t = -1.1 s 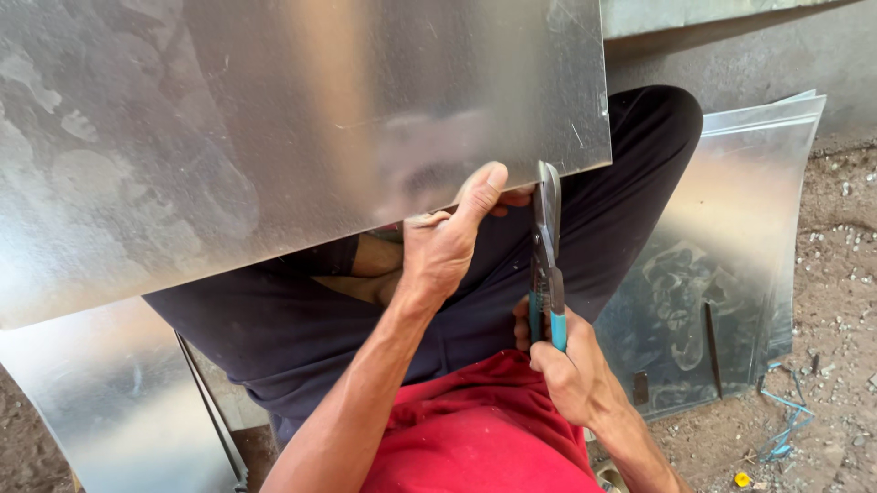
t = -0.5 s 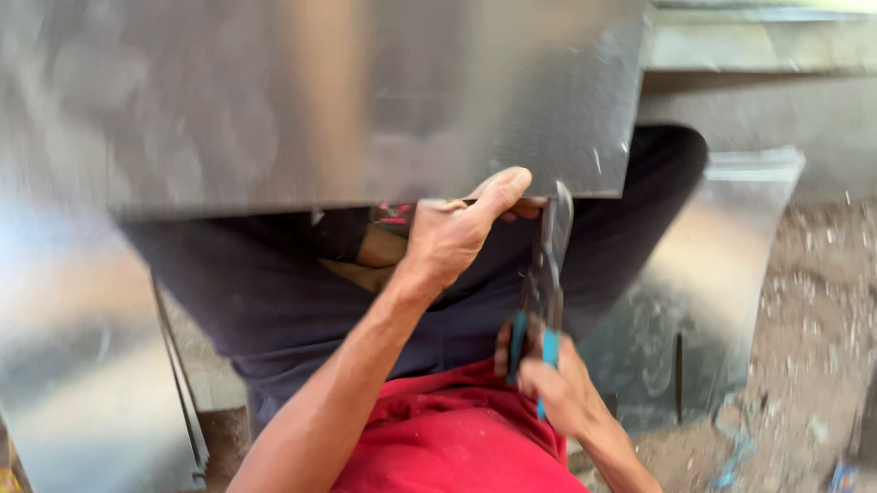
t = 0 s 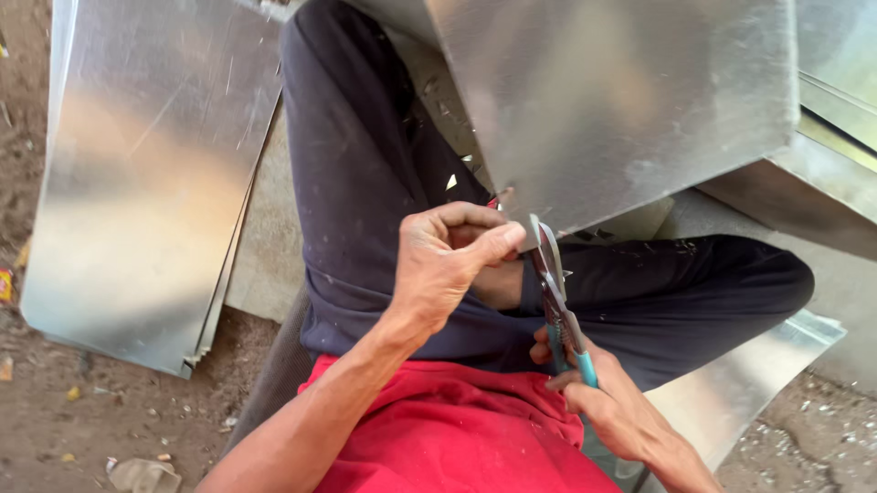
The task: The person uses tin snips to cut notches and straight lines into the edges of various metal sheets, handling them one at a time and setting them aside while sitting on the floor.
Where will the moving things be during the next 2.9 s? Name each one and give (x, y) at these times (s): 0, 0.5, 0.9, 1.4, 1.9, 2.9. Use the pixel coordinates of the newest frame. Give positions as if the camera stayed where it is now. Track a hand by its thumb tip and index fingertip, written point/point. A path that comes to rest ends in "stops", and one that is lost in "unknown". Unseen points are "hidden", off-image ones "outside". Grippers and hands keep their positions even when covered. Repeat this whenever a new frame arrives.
tin snips with teal handles: (559, 304) (552, 297) (556, 296) (556, 301) (573, 346) (647, 349)
large shiny metal sheet: (617, 89) (600, 80) (611, 81) (592, 75) (600, 70) (634, 94)
left hand: (511, 234)/(509, 229) (503, 224)/(504, 223) (520, 242)/(514, 243) (515, 247)/(506, 246) (507, 232)/(517, 215) (713, 270)/(694, 253)
right hand: (571, 393)/(541, 338) (567, 377)/(541, 332) (575, 380)/(554, 348) (564, 362)/(564, 362) (580, 410)/(580, 404) (609, 403)/(595, 351)

